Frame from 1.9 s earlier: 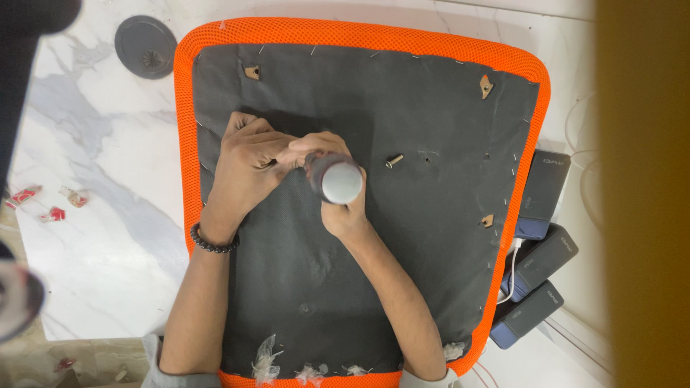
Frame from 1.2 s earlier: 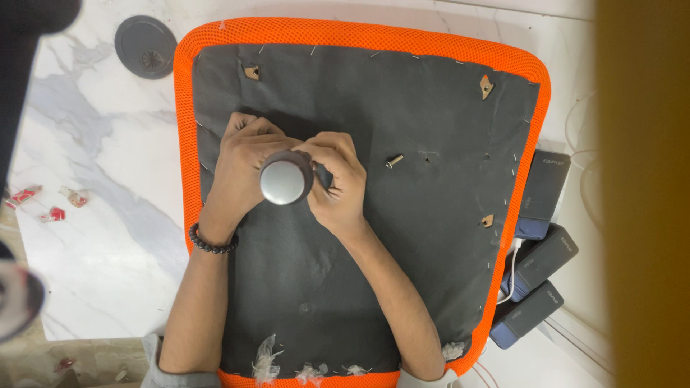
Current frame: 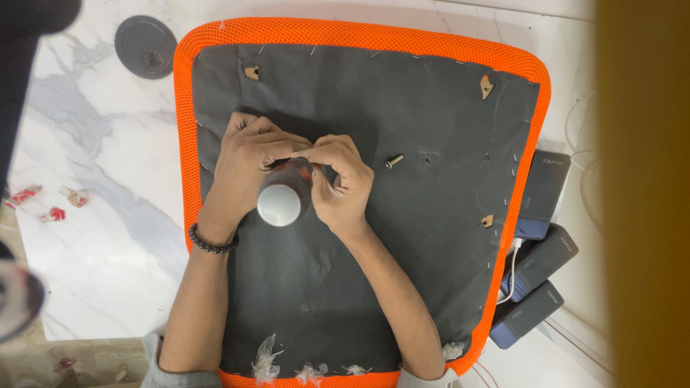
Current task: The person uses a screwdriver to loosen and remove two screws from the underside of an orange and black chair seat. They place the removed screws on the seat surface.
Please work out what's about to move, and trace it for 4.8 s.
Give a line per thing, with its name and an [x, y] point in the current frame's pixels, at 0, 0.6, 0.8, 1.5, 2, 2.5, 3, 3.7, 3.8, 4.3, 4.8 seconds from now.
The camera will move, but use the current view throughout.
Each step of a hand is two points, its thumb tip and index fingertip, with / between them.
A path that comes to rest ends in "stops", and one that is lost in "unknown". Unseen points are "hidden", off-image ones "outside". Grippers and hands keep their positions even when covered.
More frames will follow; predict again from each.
red and black screwdriver: [287, 186] [272, 181] [266, 176] [279, 189] [298, 188] [293, 196] [300, 187] [327, 151] [329, 174] [259, 190] [284, 179]
right hand: [304, 156]/[301, 154] [296, 163]/[298, 153] [292, 168]/[292, 154] [299, 164]/[299, 157] [290, 164]/[295, 163] [301, 162]/[297, 159] [289, 171]/[295, 161] [295, 162]/[298, 157] [297, 164]/[303, 160] [292, 169]/[291, 157] [297, 159]/[297, 153]

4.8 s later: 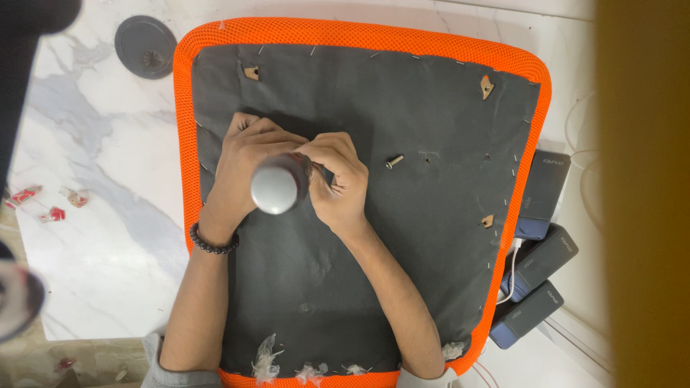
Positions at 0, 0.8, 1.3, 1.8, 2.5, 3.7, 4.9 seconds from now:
red and black screwdriver: [284, 179] [279, 183] [332, 141] [290, 183] [268, 184] [278, 186] [298, 187]

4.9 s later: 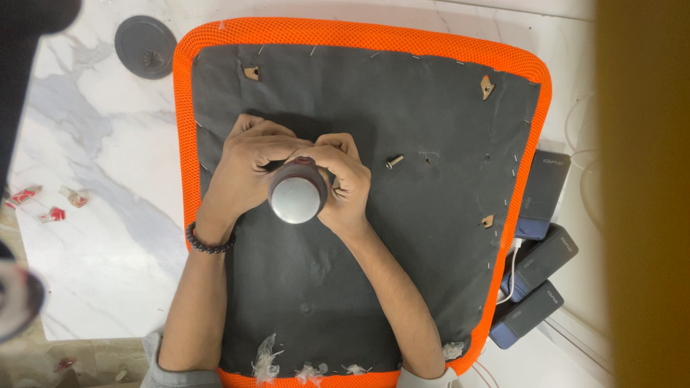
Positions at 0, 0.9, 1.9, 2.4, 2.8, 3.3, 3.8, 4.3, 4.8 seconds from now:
red and black screwdriver: [298, 186] [316, 177] [271, 172] [269, 169] [325, 178] [313, 182] [300, 182] [311, 198] [347, 178]

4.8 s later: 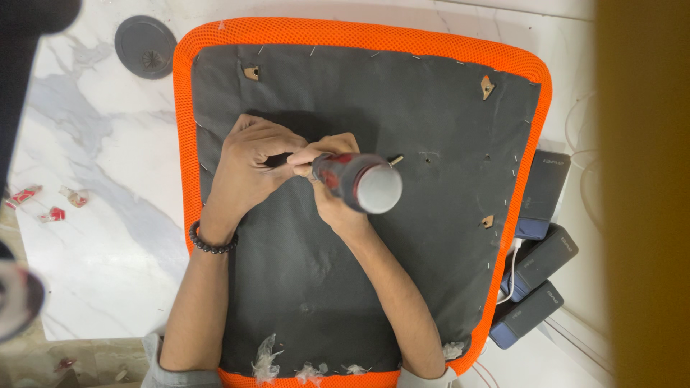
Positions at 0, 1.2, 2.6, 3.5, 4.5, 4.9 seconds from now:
red and black screwdriver: [347, 178] [338, 202] [270, 113] stops
left hand: [314, 168]/[305, 153] [317, 173]/[312, 155] [293, 122]/[296, 108] stops
right hand: [294, 164]/[292, 166] [307, 181]/[310, 170] [290, 160]/[288, 149] [289, 163]/[279, 156] [288, 161]/[296, 146] [290, 160]/[282, 153]

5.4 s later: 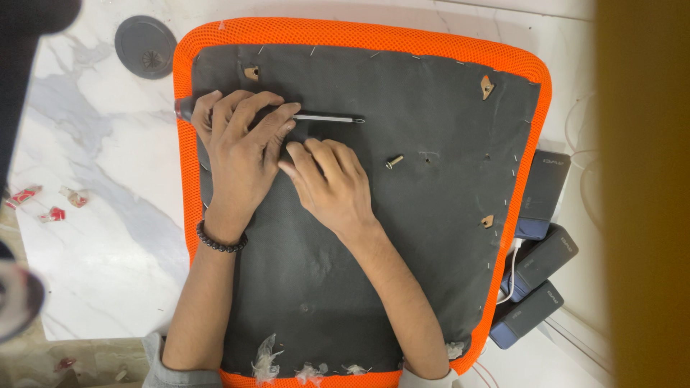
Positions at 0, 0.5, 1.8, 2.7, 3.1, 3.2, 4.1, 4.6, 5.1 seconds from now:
red and black screwdriver: [270, 113] [269, 113] [269, 113] [269, 113] [270, 114] [269, 114] [271, 123] [270, 123] [219, 102]
orange and black chair seat: [354, 205] [354, 205] [354, 205] [354, 205] [354, 205] [354, 205] [354, 205] [352, 204] [307, 196]
left hand: [294, 122]/[295, 107] [295, 124]/[296, 109] [293, 123]/[294, 108] [294, 123]/[295, 108] [292, 123]/[295, 108] [292, 123]/[295, 108] [286, 131]/[309, 110] [286, 126]/[309, 110] [237, 105]/[254, 98]
right hand: [288, 161]/[295, 146] [293, 160]/[281, 147] [312, 156]/[295, 137] [306, 155]/[295, 140] [293, 165]/[296, 143] [296, 157]/[300, 140] [371, 142]/[361, 129] [529, 121]/[520, 145] [485, 114]/[479, 128]

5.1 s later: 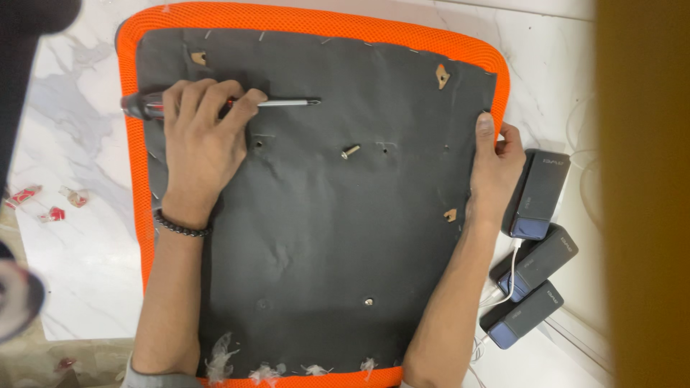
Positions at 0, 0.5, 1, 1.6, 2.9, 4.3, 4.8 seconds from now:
red and black screwdriver: [221, 105] [195, 109] [215, 152] stops
orange and black chair seat: [308, 196] [289, 193] stops
silver screw: hidden hidden [359, 129] [369, 138] [371, 153] stops
left hand: [239, 107]/[255, 100] [275, 120]/[272, 103] [321, 137]/[328, 116] [340, 159]/[335, 134] [333, 152]/[334, 133] stops
right hand: [485, 115]/[480, 128] [417, 119]/[415, 102] [360, 133]/[355, 117] [365, 134]/[363, 129] [356, 151]/[367, 146] [353, 152]/[363, 145] [347, 157]/[372, 144]

